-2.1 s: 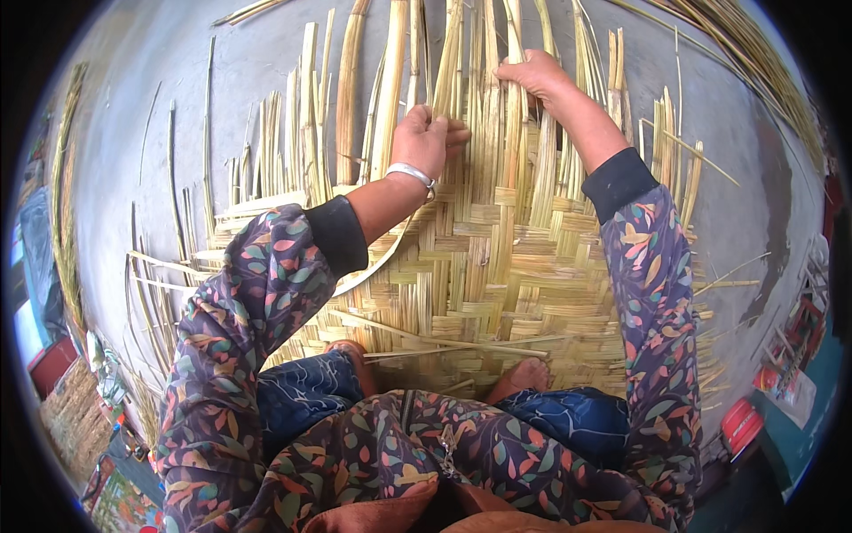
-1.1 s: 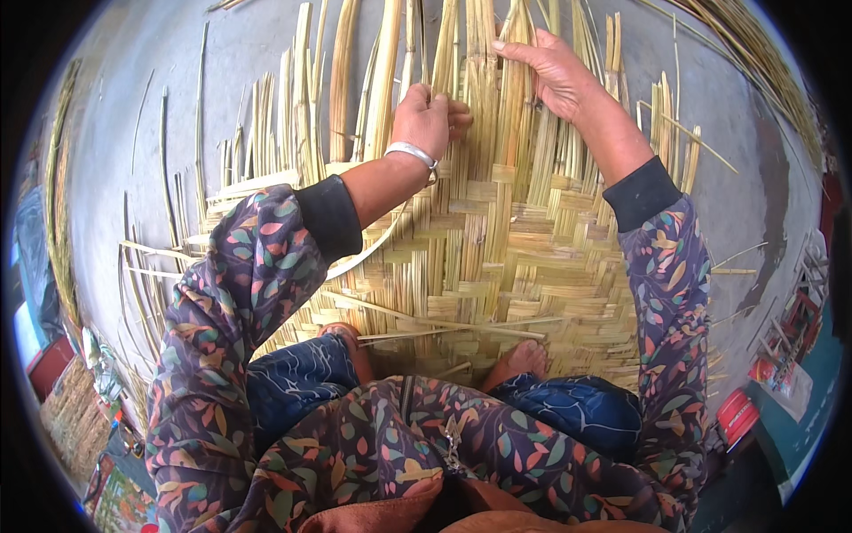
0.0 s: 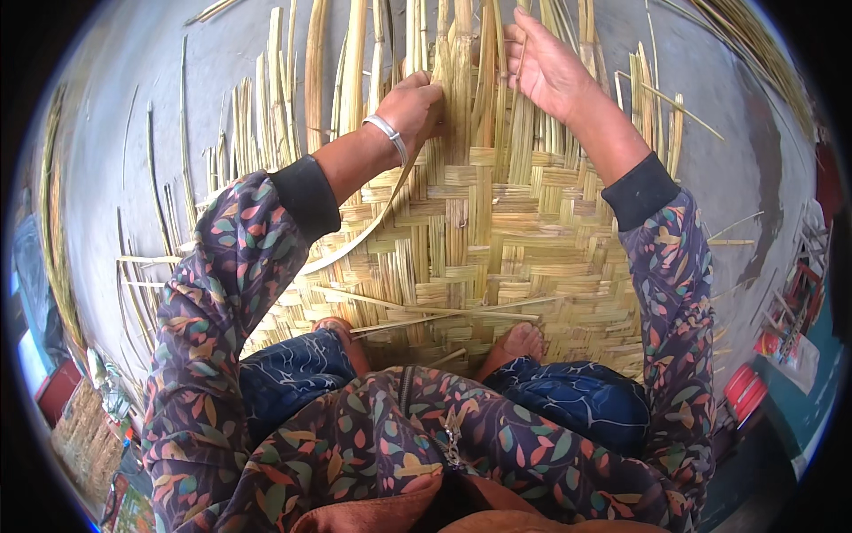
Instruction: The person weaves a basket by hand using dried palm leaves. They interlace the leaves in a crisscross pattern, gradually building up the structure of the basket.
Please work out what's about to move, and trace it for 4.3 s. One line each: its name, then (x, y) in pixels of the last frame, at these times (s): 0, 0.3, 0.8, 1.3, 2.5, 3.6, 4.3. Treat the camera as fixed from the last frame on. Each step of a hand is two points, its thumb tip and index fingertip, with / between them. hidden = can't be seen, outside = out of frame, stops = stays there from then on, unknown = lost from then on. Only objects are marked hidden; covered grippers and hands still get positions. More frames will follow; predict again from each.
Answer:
long flat pale reed strip: (405, 176) (408, 158) (412, 147) (411, 124) (403, 145) (446, 145) (446, 145)
left hand: (439, 87)/(447, 87) (448, 86)/(459, 80) (442, 93)/(455, 88) (444, 97)/(453, 99) (415, 144)/(408, 150) (586, 226)/(573, 204) (571, 227)/(562, 211)
right hand: (513, 13)/(485, 28) (510, 10)/(478, 26) outside/(495, 7) (587, 34)/(531, 32) (557, 143)/(548, 146) (648, 157)/(630, 182) (636, 168)/(613, 189)

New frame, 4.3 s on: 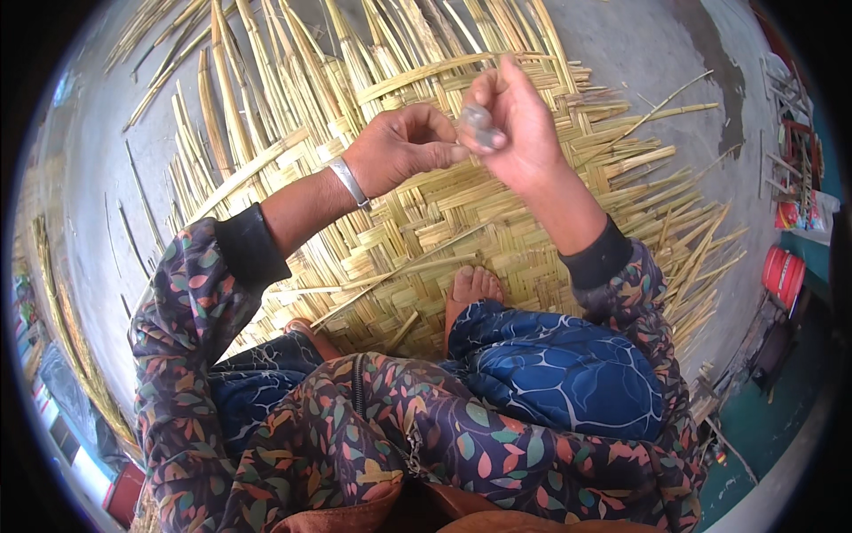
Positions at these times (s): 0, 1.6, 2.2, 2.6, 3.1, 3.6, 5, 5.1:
left hand: (459, 152)/(448, 139) (336, 131)/(330, 91) (337, 134)/(348, 99) (393, 107)/(382, 90) (360, 82)/(355, 91) (365, 82)/(359, 85) (408, 87)/(403, 66) (440, 88)/(429, 64)
right hand: (512, 58)/(487, 94) (530, 41)/(526, 43) (478, 57)/(467, 55) (478, 45)/(461, 51) (366, 42)/(392, 8) (364, 48)/(371, 35) (512, 61)/(507, 55) (514, 60)/(508, 54)

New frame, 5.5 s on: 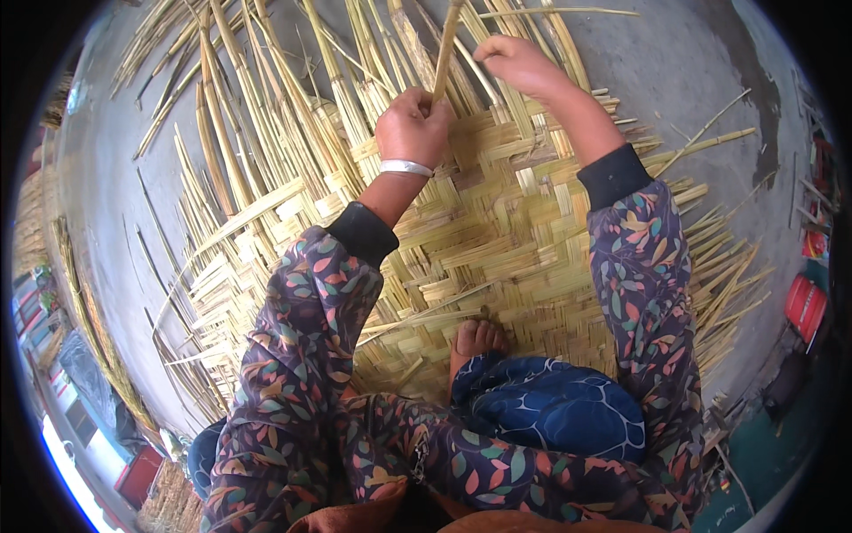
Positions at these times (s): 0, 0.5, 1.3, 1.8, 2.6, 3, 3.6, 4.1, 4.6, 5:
long flat pale reed strip: (296, 187) (292, 184) (289, 189) (287, 191) (286, 187) (214, 219) stops
brown weathered reed strip: (415, 51) (415, 51) (415, 51) (415, 51) (440, 41) (457, 39) (445, 29) (446, 21) (443, 28) (442, 26)
left hand: (442, 103)/(425, 102) (434, 100)/(425, 107) (424, 101)/(417, 110) (446, 104)/(439, 104) (458, 62)/(441, 50) (453, 24)/(442, 34) outside outside outside outside
right hand: (479, 64)/(475, 56) (425, 29)/(453, 35) (425, 2)/(429, 5) (480, 11)/(473, 12) (547, 88)/(543, 82) (466, 56)/(463, 44) (455, 39)/(455, 46) outside/(439, 5) outside/(432, 7) outside

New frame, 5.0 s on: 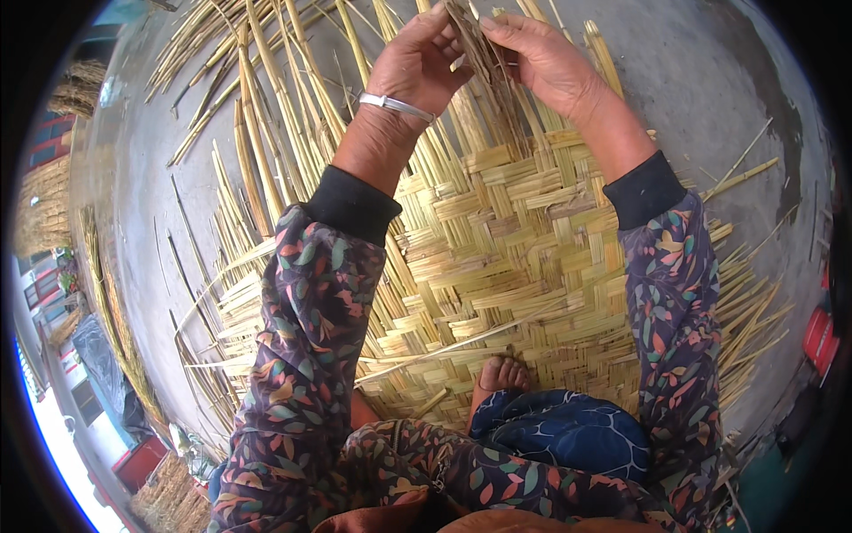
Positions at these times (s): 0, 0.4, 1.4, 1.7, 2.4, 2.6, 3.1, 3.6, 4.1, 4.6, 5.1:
long flat pale reed strip: (264, 248) (264, 248) (264, 248) (264, 248) (349, 226) (349, 220) (340, 217) (340, 216) (333, 218) stops
left hand: (434, 12)/(454, 15) (449, 24)/(448, 29) (442, 9)/(444, 12) (488, 131)/(475, 109) (556, 136)/(551, 121) (562, 129)/(548, 129) (546, 110)/(536, 112) (548, 115)/(536, 115) (546, 117)/(537, 118) (549, 120)/(542, 119) (541, 144)/(545, 130)
right hand: (492, 25)/(476, 30) (500, 33)/(488, 40) (539, 16)/(536, 30) (540, 72)/(546, 67) (581, 129)/(580, 118) (599, 97)/(608, 81) (582, 60)/(568, 50) (562, 70)/(559, 55) (555, 81)/(556, 69) (592, 83)/(585, 84) (604, 119)/(617, 120)

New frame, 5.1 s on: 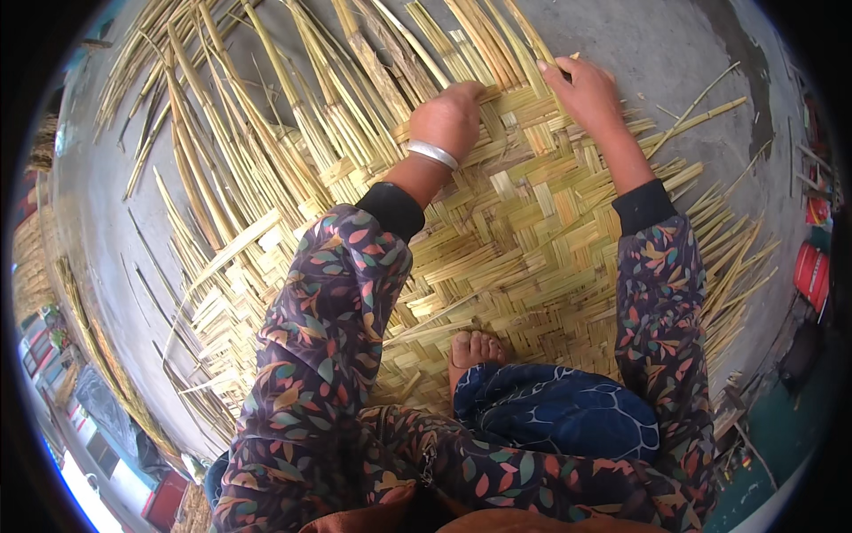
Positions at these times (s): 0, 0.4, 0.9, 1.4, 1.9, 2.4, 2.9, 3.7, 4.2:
long flat pale reed strip: (270, 219) (265, 224) (265, 224) (256, 214) (236, 230) (221, 252) (211, 268) (215, 289) (224, 275)
left hand: (474, 104)/(478, 88) (477, 130)/(484, 107) (264, 274)/(269, 268) (208, 260)/(221, 247) (199, 268)/(205, 261) (179, 287)/(180, 279) (191, 290)/(202, 292) (189, 350)/(189, 341) (189, 339)/(189, 334)
right hand: (539, 65)/(557, 66) (549, 85)/(564, 59) (427, 169)/(418, 135) (467, 176)/(443, 145) (427, 169)/(419, 140) (240, 258)/(224, 239) (210, 289)/(202, 266) (193, 338)/(198, 327) (197, 327)/(202, 323)

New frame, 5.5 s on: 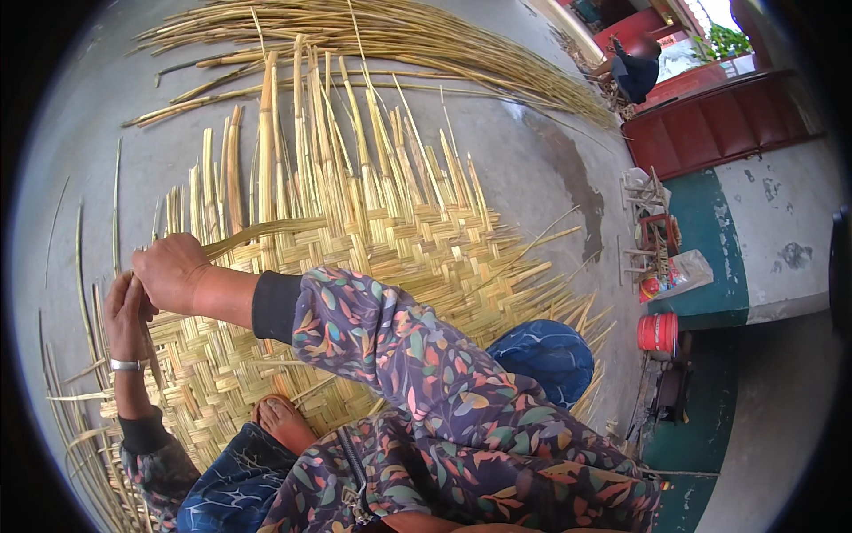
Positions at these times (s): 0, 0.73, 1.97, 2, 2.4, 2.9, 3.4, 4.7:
long flat pale reed strip: (246, 235) (251, 234) (249, 233) (250, 231) (247, 234) (241, 235) hidden (256, 184)
left hand: (135, 279)/(144, 276) (128, 276)/(130, 262) (128, 269)/(134, 258) (129, 270)/(134, 258) (130, 270)/(128, 254) (125, 261)/(128, 247) (164, 276)/(167, 262) (263, 204)/(241, 210)
right hand: (151, 291)/(154, 278) (148, 282)/(151, 275) (147, 278)/(150, 271) (148, 279)/(151, 272) (149, 276)/(152, 270) (141, 271)/(146, 265) (126, 273)/(121, 246) (293, 217)/(299, 214)

